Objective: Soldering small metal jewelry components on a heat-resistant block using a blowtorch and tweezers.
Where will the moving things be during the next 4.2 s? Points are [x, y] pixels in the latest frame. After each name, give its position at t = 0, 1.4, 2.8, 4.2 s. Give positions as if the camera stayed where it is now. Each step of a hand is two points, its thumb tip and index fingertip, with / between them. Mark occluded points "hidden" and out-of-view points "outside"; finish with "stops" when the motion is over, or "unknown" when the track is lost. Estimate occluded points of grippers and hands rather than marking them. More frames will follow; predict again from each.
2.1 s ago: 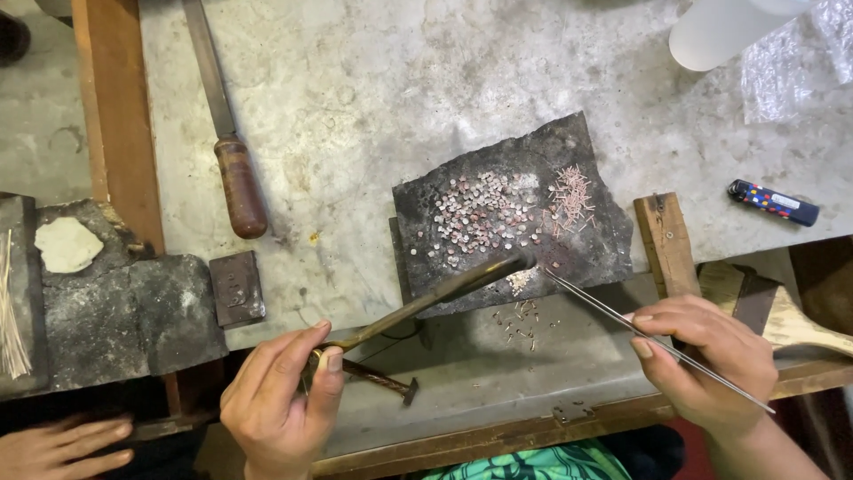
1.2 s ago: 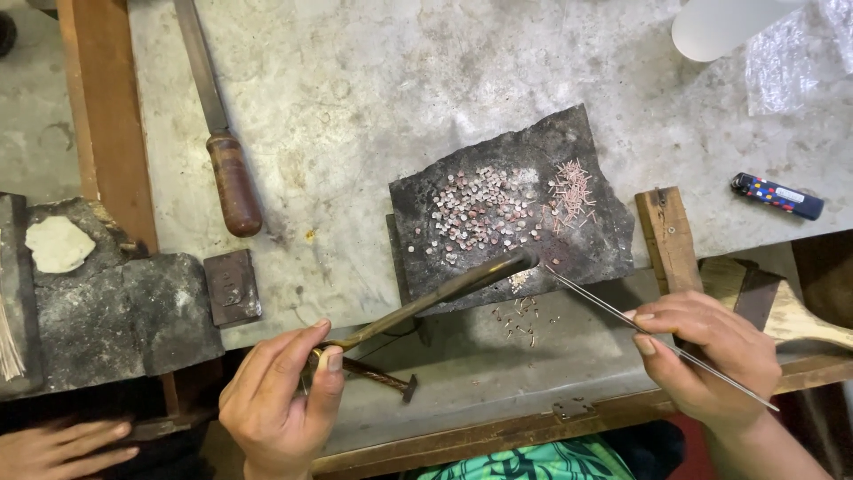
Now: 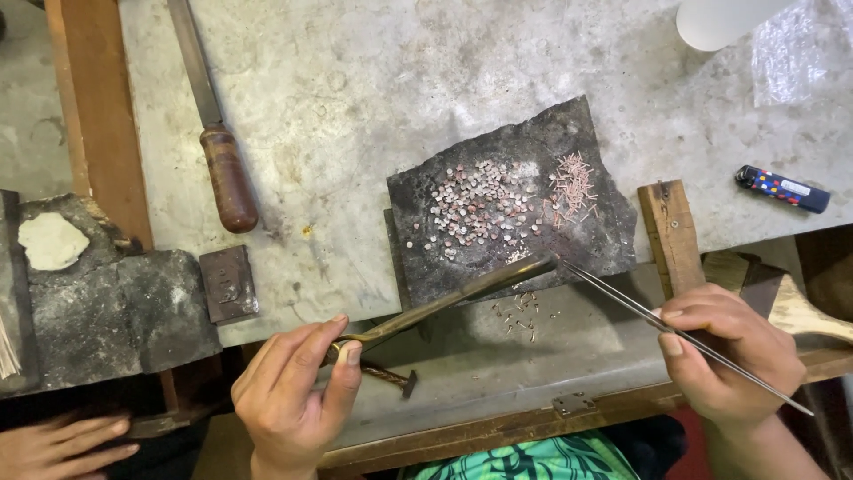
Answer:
brass blowtorch: [433, 305] [430, 304] [437, 304] [409, 287]
long steel tweezers: [685, 336] [697, 328] [677, 347] [652, 347]
left hand: [355, 344]/[343, 324] [348, 345]/[337, 323] [359, 343]/[347, 322] [328, 341]/[315, 318]
right hand: [665, 326]/[672, 316] [676, 321]/[683, 307] [662, 341]/[677, 333] [635, 340]/[648, 332]

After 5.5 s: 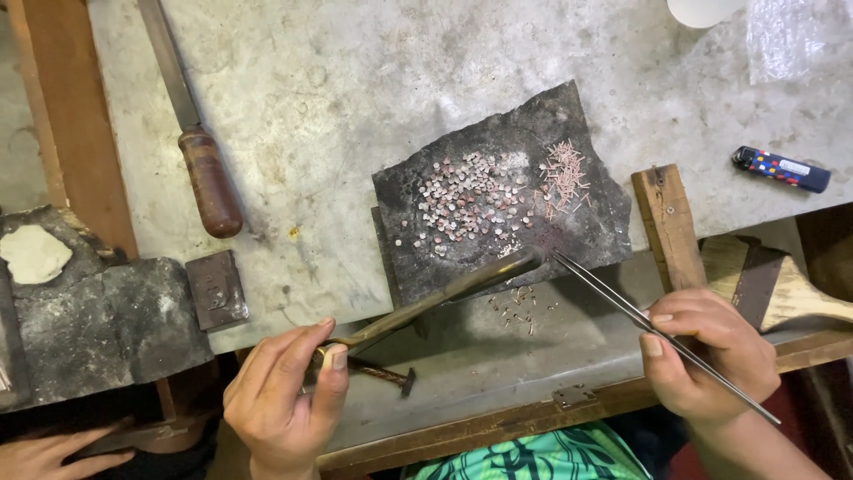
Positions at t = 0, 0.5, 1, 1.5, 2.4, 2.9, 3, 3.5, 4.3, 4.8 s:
brass blowtorch: [424, 304] [429, 304] [429, 306] [428, 307] [428, 305] [421, 308] [426, 309] [335, 279] stops
left hand: [339, 351]/[330, 327] [346, 349]/[335, 326] [349, 345]/[335, 331] [346, 348]/[333, 325] [347, 346]/[334, 325] [339, 351]/[328, 328] [346, 349]/[334, 328] [260, 357]/[258, 331] [263, 353]/[259, 328] [267, 352]/[262, 328]
right hand: [648, 330]/[665, 323] [649, 329]/[667, 321] [651, 326]/[669, 319] [652, 328]/[668, 317] [650, 327]/[664, 319] [652, 334]/[661, 326] [651, 332]/[662, 324] [650, 331]/[659, 321] [655, 329]/[660, 320] [644, 322]/[645, 314]

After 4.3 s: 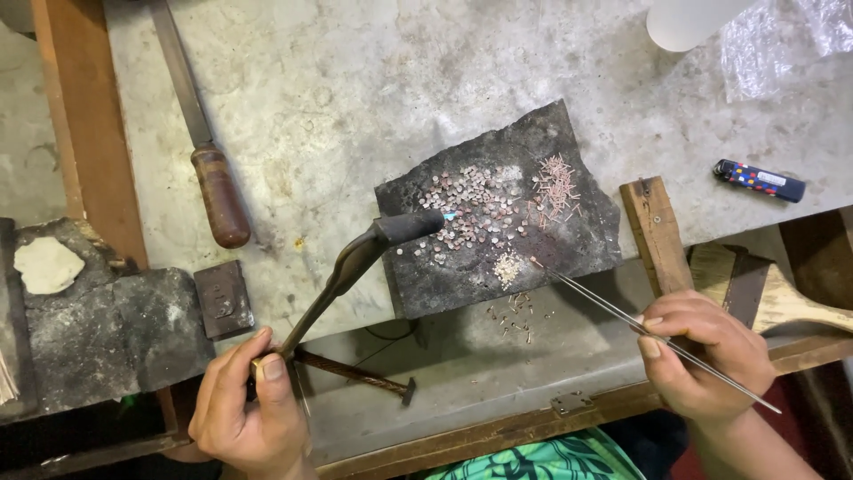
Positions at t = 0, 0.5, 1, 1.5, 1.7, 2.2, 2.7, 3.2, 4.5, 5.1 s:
brass blowtorch: [335, 284] [340, 287] [405, 308] [415, 314] [402, 311] [372, 306] [372, 303] [368, 299] [378, 147] [386, 202]
long steel tweezers: [660, 340] [651, 334] [647, 342] [647, 337] [646, 336] [683, 340] [680, 348] [730, 338] [750, 192] [781, 255]
left hand: [269, 357]/[264, 334] [273, 356]/[268, 334] [331, 356]/[321, 335] [336, 364]/[326, 339] [318, 369]/[307, 342] [285, 371]/[279, 347] [287, 366]/[282, 345] [279, 369]/[276, 343] [327, 221]/[324, 211] [326, 267]/[326, 265]
right hand: [645, 332]/[651, 324] [634, 326]/[636, 318] [626, 331]/[631, 323] [626, 328]/[630, 319] [627, 328]/[629, 318] [662, 333]/[665, 321] [653, 341]/[658, 327] [717, 342]/[714, 316] [749, 186]/[734, 167] [738, 255]/[740, 235]

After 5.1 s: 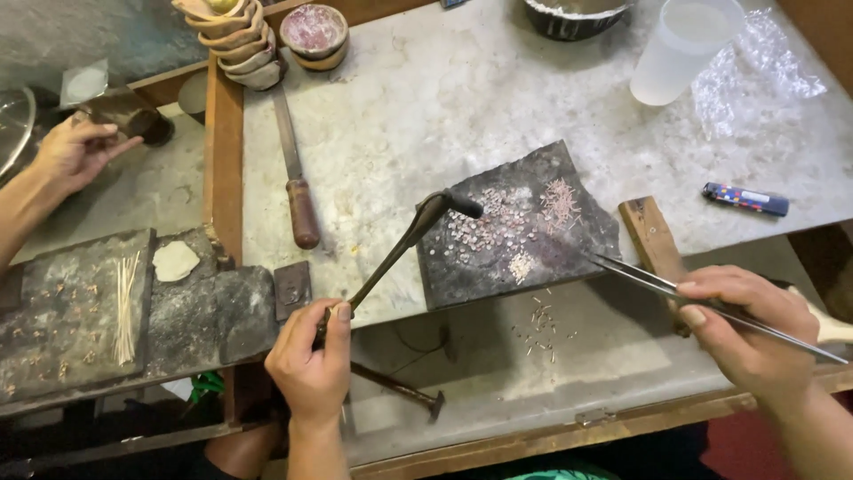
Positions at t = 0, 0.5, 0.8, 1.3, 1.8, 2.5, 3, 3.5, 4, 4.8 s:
brass blowtorch: [393, 256] [394, 270] [367, 275] [363, 271] [356, 269] [368, 278] [381, 295] [364, 293] [387, 302] [378, 285]
long steel tweezers: [717, 308] [752, 265] [841, 76] [835, 25] [749, 311] [670, 366] [727, 394] [658, 345] [627, 325] [646, 313]
left hand: [341, 307]/[341, 306] [322, 318]/[320, 317] [294, 335]/[293, 333] [289, 331]/[285, 329] [275, 337]/[273, 333] [287, 343]/[285, 338] [294, 348]/[290, 342] [284, 345]/[278, 338] [308, 343]/[300, 334] [292, 340]/[287, 331]
right hand: [684, 308]/[684, 291] [731, 264]/[750, 255] [849, 60]/[843, 73] [790, 16]/[798, 19] [741, 318]/[743, 300] [641, 358]/[635, 339] [693, 370]/[682, 352] [598, 332]/[602, 318] [581, 317]/[586, 305] [601, 307]/[603, 294]

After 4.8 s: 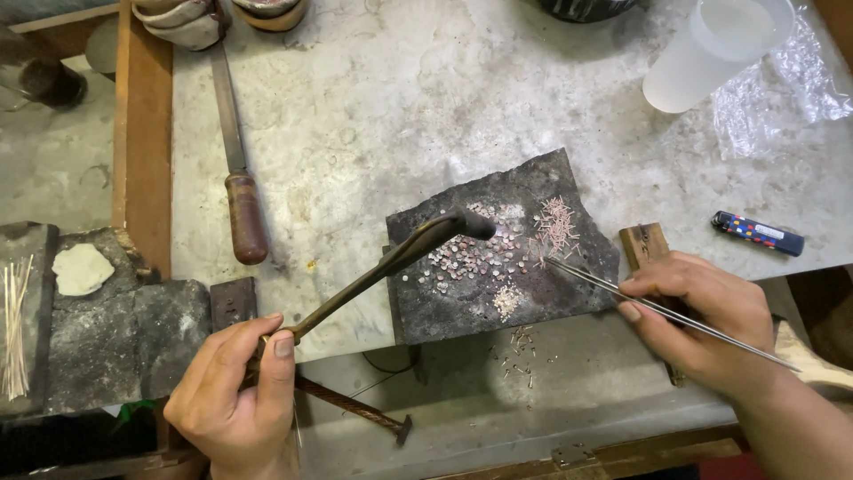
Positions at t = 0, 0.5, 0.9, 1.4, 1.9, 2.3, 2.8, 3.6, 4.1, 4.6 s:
brass blowtorch: [376, 273] [390, 285] [403, 296] [411, 307] [392, 299] [395, 300] [405, 307] [409, 310] [410, 312] [430, 322]
long steel tweezers: [670, 315] [683, 326] [688, 334] [683, 343] [664, 344] [659, 341] [668, 339] [672, 343] [672, 343] [687, 334]
left hand: [281, 330]/[276, 320] [296, 330]/[289, 322] [309, 334]/[299, 327] [323, 339]/[314, 333] [298, 336]/[290, 328] [303, 338]/[294, 327] [318, 338]/[309, 327] [321, 339]/[312, 328] [325, 341]/[314, 330] [350, 343]/[342, 332]
right hand: [620, 306]/[623, 292] [629, 321]/[635, 309] [628, 326]/[631, 312] [623, 334]/[629, 321] [605, 341]/[611, 324] [602, 339]/[605, 324] [612, 330]/[616, 316] [614, 335]/[615, 320] [618, 339]/[621, 319] [643, 336]/[654, 319]

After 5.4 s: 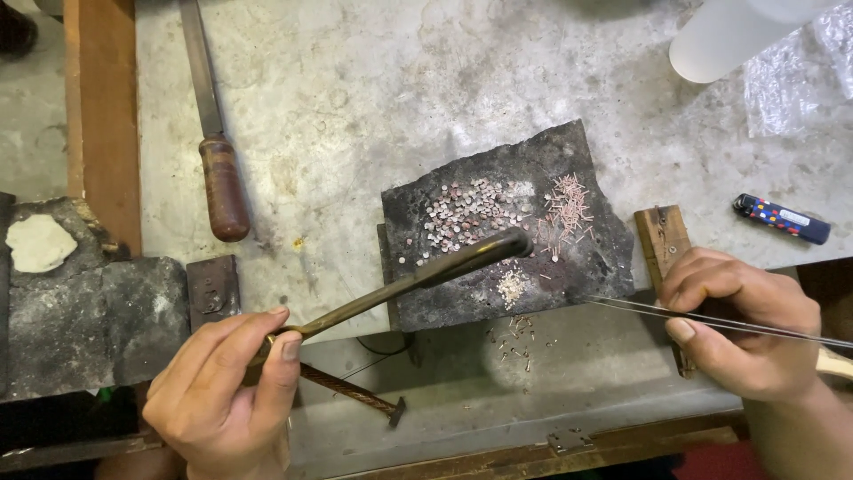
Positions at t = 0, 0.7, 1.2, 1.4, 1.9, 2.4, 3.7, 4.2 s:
brass blowtorch: [400, 287] [405, 288] [415, 294] [408, 288] [420, 294] [425, 297] [432, 296] [432, 297]
long steel tweezers: [726, 324] [724, 322] [721, 320] [713, 318] [708, 318] [706, 316] [713, 313] [713, 314]
left hand: [293, 331]/[280, 316] [299, 329]/[288, 314] [315, 328]/[304, 316] [310, 326]/[297, 313] [323, 330]/[310, 314] [328, 330]/[316, 314] [338, 328]/[325, 313] [338, 325]/[328, 312]
right hand: [671, 321]/[679, 308] [671, 321]/[677, 308] [660, 315]/[671, 305] [646, 312]/[656, 300] [640, 312]/[651, 297] [642, 310]/[654, 296] [651, 308]/[659, 293] [653, 308]/[663, 293]

